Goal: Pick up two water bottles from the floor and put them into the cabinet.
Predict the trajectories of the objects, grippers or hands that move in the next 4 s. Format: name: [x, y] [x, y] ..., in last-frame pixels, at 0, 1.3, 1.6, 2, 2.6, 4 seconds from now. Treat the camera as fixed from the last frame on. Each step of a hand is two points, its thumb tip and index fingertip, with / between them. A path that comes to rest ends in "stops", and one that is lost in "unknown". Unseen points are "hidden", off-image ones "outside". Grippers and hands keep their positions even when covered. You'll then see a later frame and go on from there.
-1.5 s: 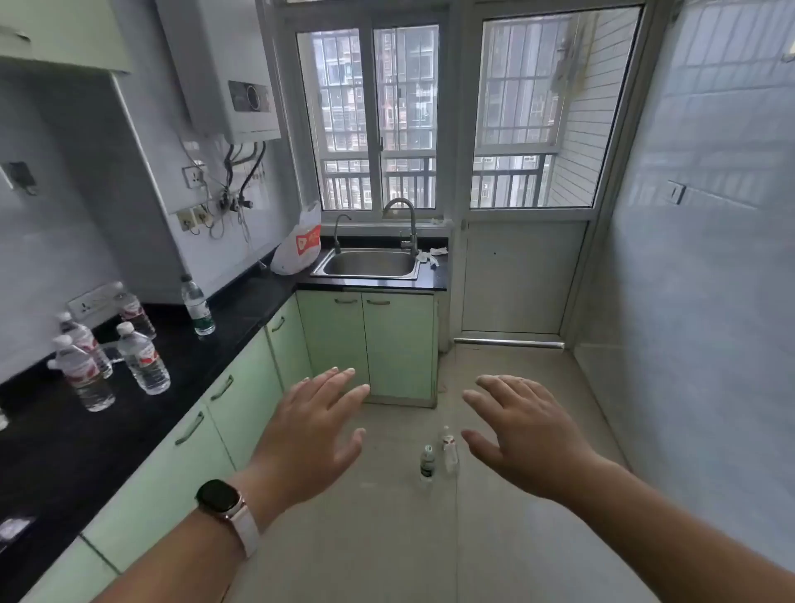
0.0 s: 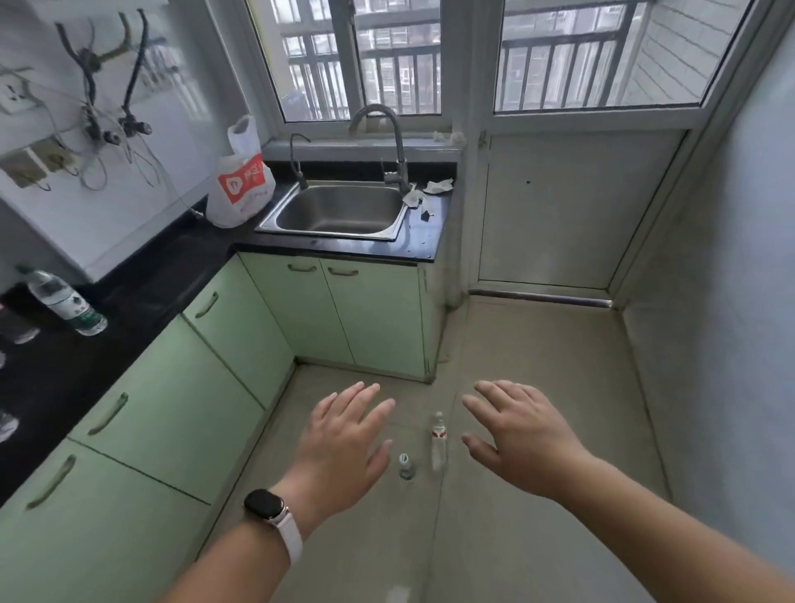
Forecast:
green-label water bottle with white and green cap: [406, 466] [406, 466] [406, 466] [406, 466] [406, 466] [407, 442]
left hand: [384, 445]/[384, 412] [359, 343]/[355, 336] [372, 353]/[364, 351] [399, 388]/[387, 386] [411, 456]/[387, 453] [418, 445]/[403, 441]
right hand: [468, 437]/[474, 406] [413, 326]/[415, 315] [420, 331]/[421, 324] [429, 365]/[430, 361] [430, 432]/[430, 418] [433, 436]/[438, 429]

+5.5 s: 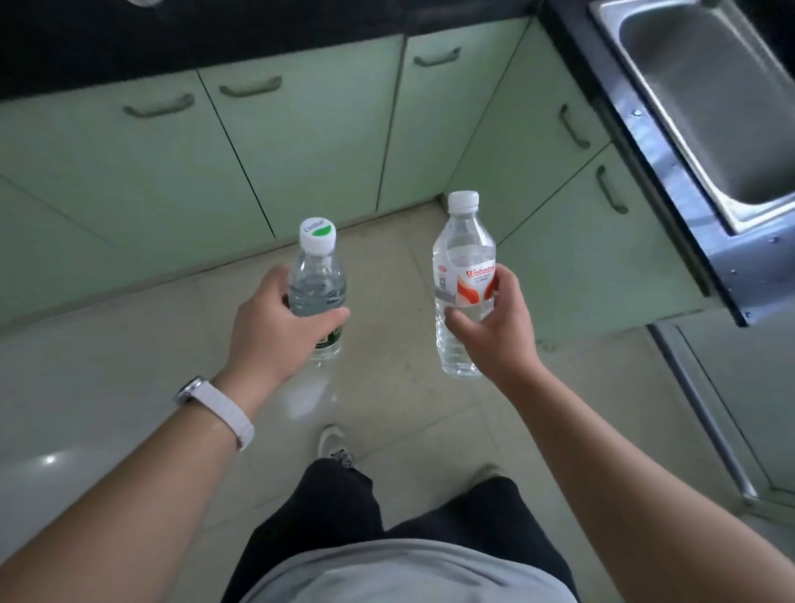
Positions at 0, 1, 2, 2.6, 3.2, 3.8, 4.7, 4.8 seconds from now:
green-label water bottle with white and green cap: [318, 292] [164, 199] outside hidden hidden hidden hidden hidden
red-label water bottle with white cap: [465, 286] [292, 85] outside outside hidden hidden hidden hidden
left hand: [344, 310]/[312, 287] [217, 206]/[150, 191] outside unknown
right hand: [448, 312]/[474, 276] [294, 127]/[296, 70] outside outside unknown

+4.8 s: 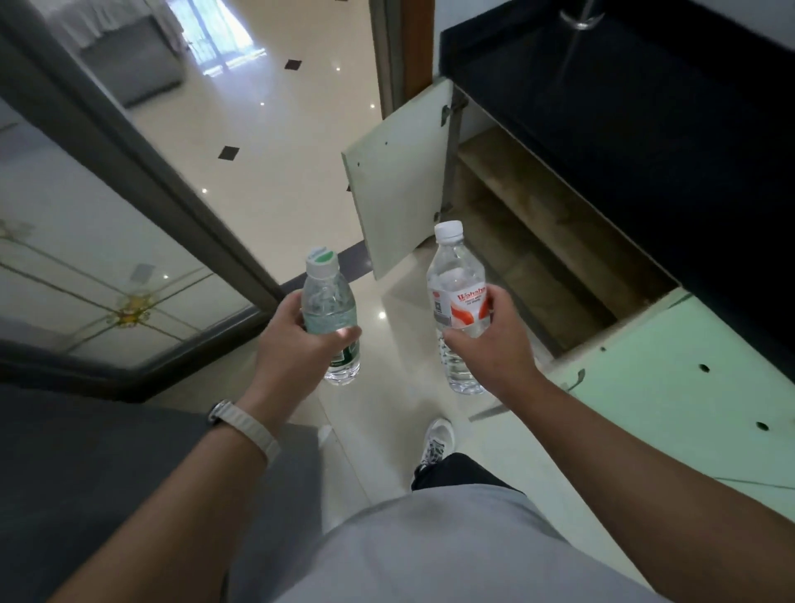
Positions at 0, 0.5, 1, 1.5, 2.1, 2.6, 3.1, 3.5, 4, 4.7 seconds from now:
green-label water bottle with white and green cap: [330, 318] [439, 203] [478, 149] [449, 131] [482, 197] [523, 208] [554, 199] [567, 198] [569, 198] [578, 192]
red-label water bottle with white cap: [460, 308] [564, 225] [570, 181] [495, 146] [523, 222] [553, 236] [579, 227] [592, 225] [595, 225] [608, 215]
left hand: [358, 329]/[331, 294] [450, 230]/[435, 201] [484, 176]/[478, 152] [455, 155]/[456, 140] [479, 220]/[482, 200] [524, 227]/[528, 208] [555, 217]/[555, 196] [567, 214]/[570, 191] [561, 226]/[562, 201] [565, 221]/[571, 194]
right hand: [436, 328]/[466, 291] [527, 259]/[562, 234] [540, 225]/[584, 216] [483, 199]/[519, 200] [510, 254]/[539, 256] [541, 261]/[571, 260] [570, 242]/[601, 245] [586, 235]/[621, 241] [573, 243]/[600, 245] [586, 230]/[617, 232]

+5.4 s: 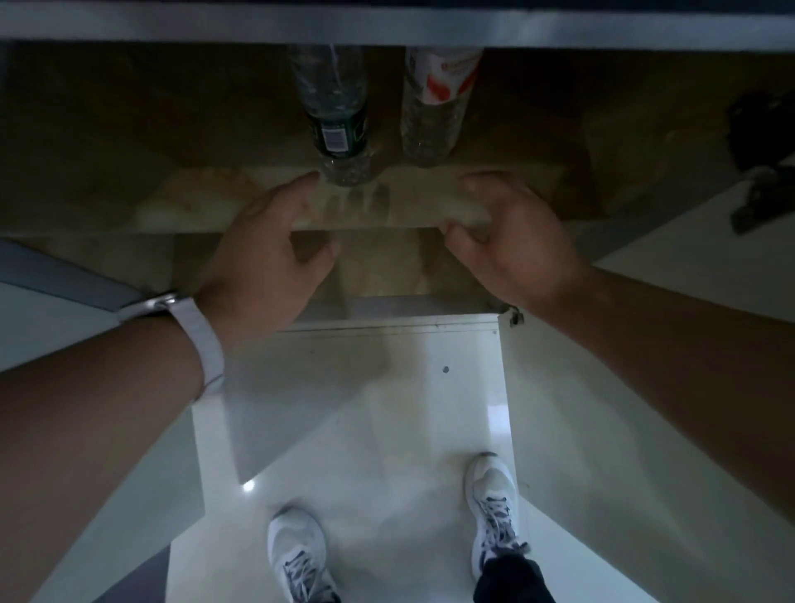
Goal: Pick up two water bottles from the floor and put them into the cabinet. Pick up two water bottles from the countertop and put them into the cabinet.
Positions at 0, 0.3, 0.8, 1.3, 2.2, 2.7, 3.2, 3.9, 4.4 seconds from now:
left hand: [337, 236]/[314, 168] [330, 289]/[321, 213] unknown
right hand: [448, 221]/[460, 176] [469, 270]/[480, 216] unknown

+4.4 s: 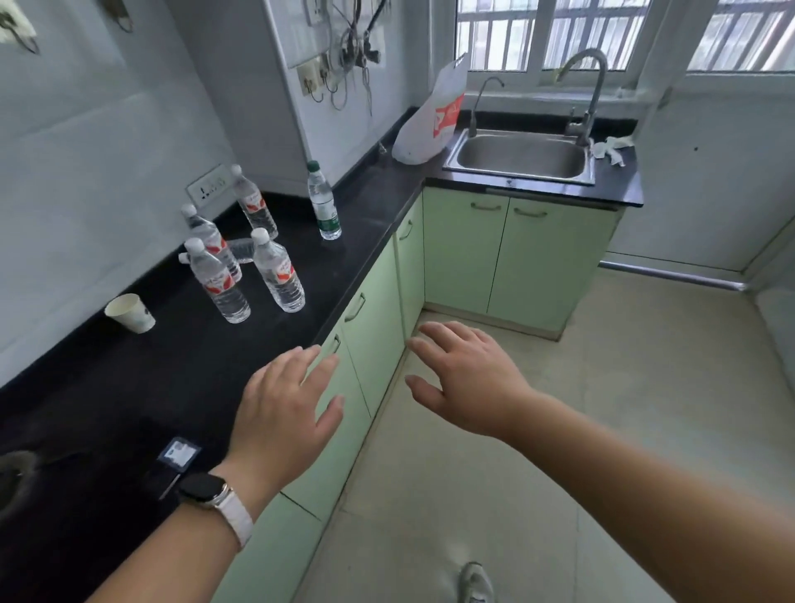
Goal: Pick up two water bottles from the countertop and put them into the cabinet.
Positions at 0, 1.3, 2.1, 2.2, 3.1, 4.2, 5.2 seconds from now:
red-label water bottle with white cap: [219, 282] [219, 282] [216, 282] [216, 284] [216, 339] outside hidden
red-label water bottle with white cap: [278, 272] [278, 272] [278, 273] [276, 273] [254, 291] outside hidden
left hand: [335, 396]/[326, 364] [239, 298]/[225, 295] [236, 277]/[201, 268] [236, 276]/[200, 269] [240, 318]/[192, 331] outside unknown
right hand: [411, 379]/[417, 349] [299, 271]/[305, 255] [279, 285]/[271, 262] [277, 283]/[269, 261] [268, 296]/[247, 283] outside unknown

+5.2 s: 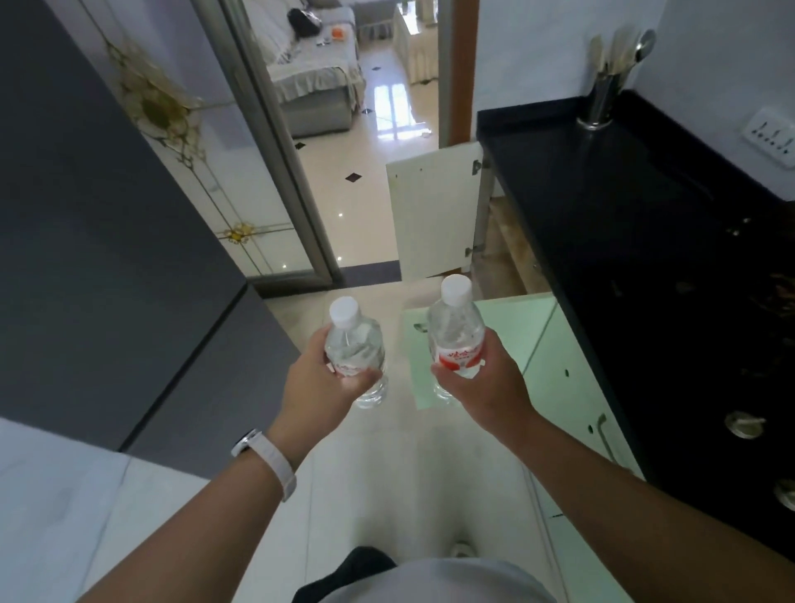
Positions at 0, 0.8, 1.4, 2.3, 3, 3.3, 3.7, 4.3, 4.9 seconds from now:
red-label water bottle with white cap: [356, 353] [233, 234] [282, 185] [406, 134] [442, 158] [457, 187] [477, 209] [508, 197] [517, 198]
red-label water bottle with white cap: [456, 339] [301, 219] [342, 184] [446, 148] [461, 165] [473, 197] [497, 225] [529, 218] [537, 215]
left hand: [376, 374]/[351, 332] [253, 248]/[238, 224] [298, 199]/[287, 180] [409, 148]/[414, 136] [442, 168]/[451, 160] [457, 198]/[463, 188] [476, 220]/[485, 209] [512, 205]/[515, 192] [520, 205]/[525, 192]
right hand: [432, 368]/[458, 338] [289, 240]/[307, 222] [328, 196]/[349, 193] [431, 157]/[453, 157] [448, 173]/[464, 176] [460, 203]/[478, 205] [486, 231]/[502, 229] [519, 217]/[538, 217] [528, 214]/[546, 215]

